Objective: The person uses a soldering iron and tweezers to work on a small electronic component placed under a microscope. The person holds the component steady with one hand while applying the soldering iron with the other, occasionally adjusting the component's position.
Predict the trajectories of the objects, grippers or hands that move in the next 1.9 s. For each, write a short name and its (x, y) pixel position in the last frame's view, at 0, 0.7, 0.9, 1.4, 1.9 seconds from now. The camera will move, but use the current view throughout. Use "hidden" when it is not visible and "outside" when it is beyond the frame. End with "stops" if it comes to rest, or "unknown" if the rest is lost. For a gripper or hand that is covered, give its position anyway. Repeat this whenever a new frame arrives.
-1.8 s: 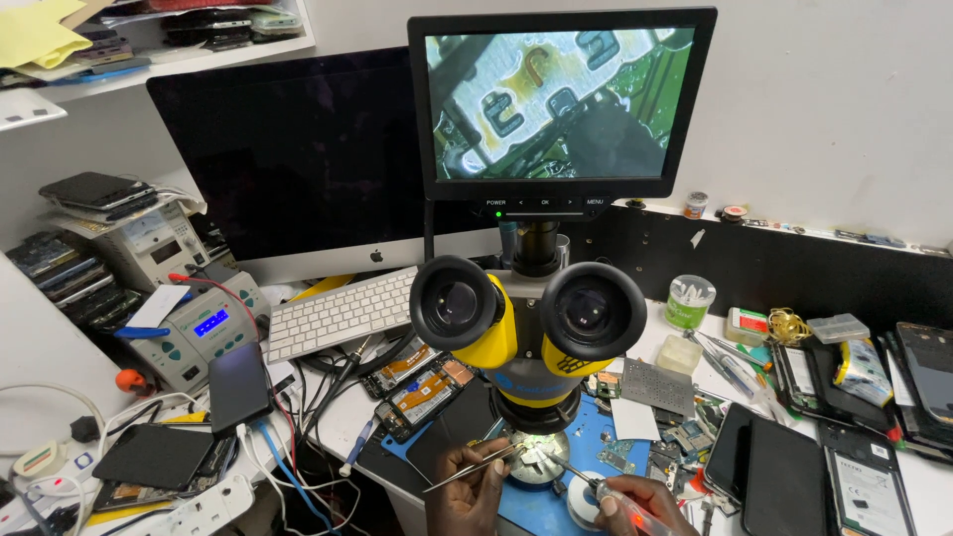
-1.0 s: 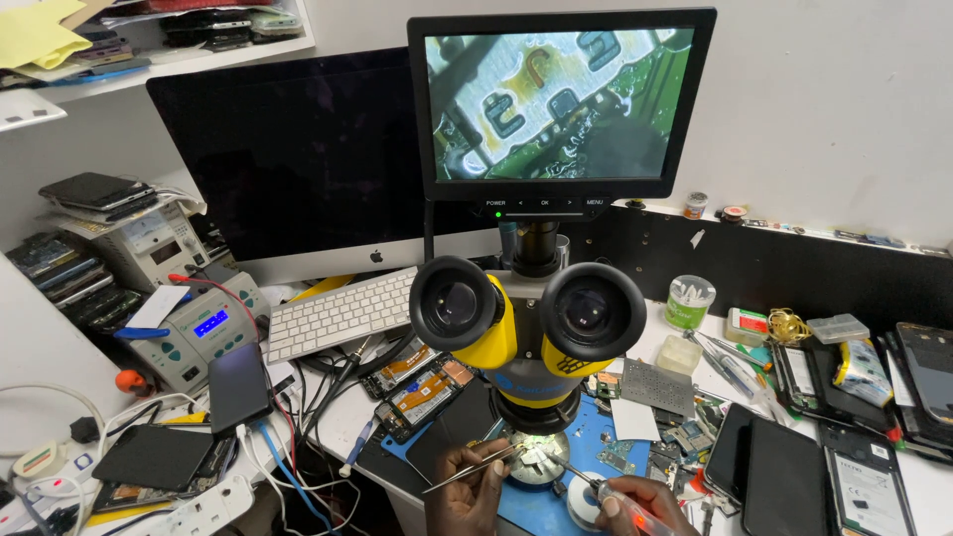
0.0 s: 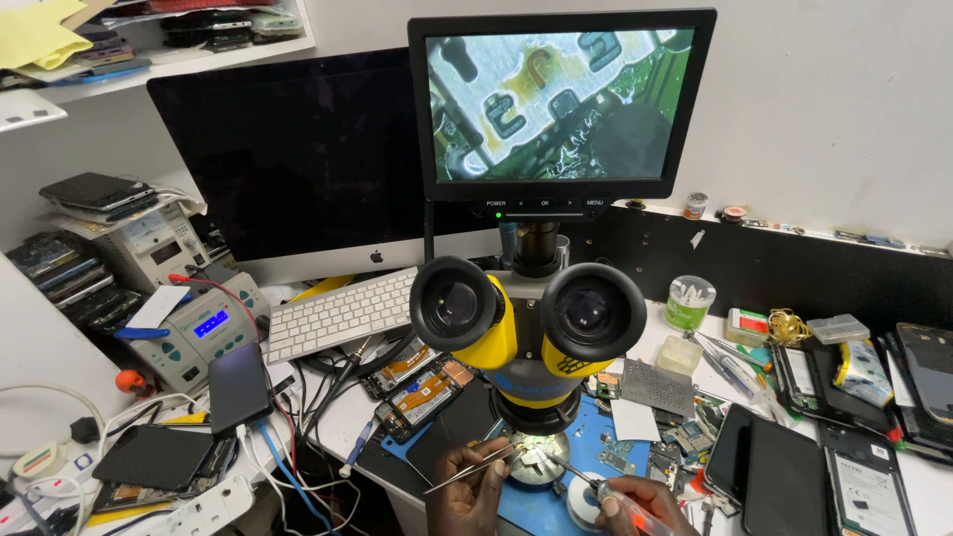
soldering iron with translucent red handle: (605, 491) (603, 490) (603, 490) (606, 491) (626, 506)

